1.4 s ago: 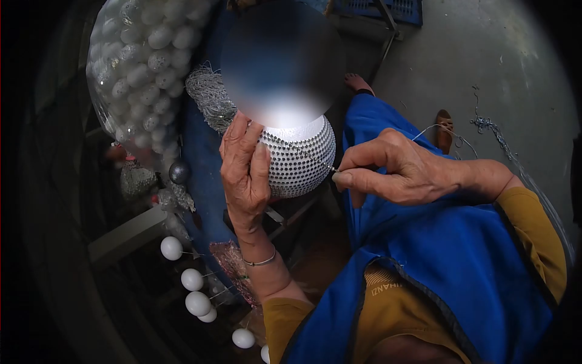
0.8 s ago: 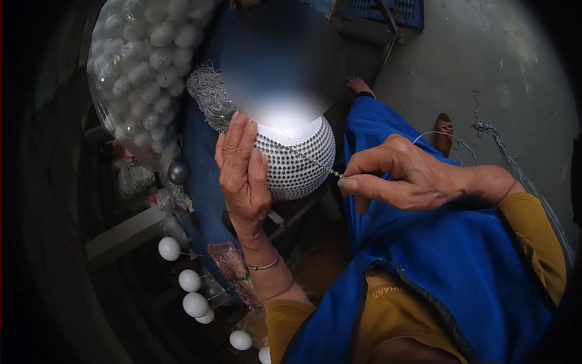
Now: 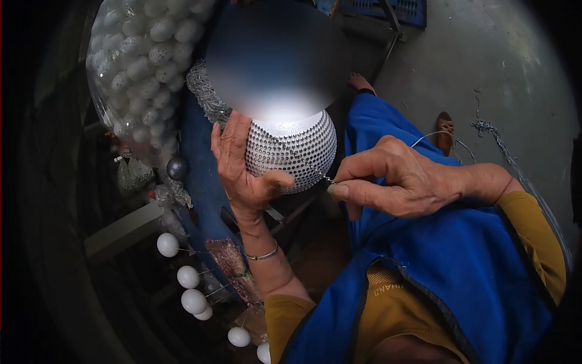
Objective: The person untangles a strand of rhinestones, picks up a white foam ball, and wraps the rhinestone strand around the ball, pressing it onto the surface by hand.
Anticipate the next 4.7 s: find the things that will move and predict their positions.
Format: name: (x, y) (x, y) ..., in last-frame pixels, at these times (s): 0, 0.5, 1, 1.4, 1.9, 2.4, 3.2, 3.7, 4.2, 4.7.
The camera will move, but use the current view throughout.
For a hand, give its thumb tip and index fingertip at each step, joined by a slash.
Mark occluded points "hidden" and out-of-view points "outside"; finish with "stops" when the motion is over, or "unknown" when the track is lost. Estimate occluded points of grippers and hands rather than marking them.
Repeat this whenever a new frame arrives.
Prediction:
white foam ball with rhinestone rows: (290, 147) (291, 146) (285, 146) (287, 137) (287, 135) (286, 133) (296, 130) (295, 132) (297, 135) (301, 134)
silver rhinestone strand: (330, 180) (329, 172) (326, 162) (332, 144) (335, 138) (336, 129) (340, 132) (335, 138) (337, 134) (341, 127)
left hand: (293, 160)/(255, 110) (271, 144)/(250, 111) (274, 152)/(243, 109) (259, 143)/(254, 109) (271, 146)/(259, 109) (264, 138)/(257, 103) (270, 133)/(263, 99) (271, 133)/(266, 102) (270, 134)/(270, 102) (269, 130)/(274, 99)
right hand: (341, 195)/(343, 203) (339, 184)/(344, 195) (337, 169)/(348, 188) (340, 153)/(347, 166) (343, 141)/(349, 158) (345, 134)/(350, 152) (347, 138)/(351, 155) (341, 146)/(345, 161) (346, 140)/(348, 157) (349, 134)/(353, 149)

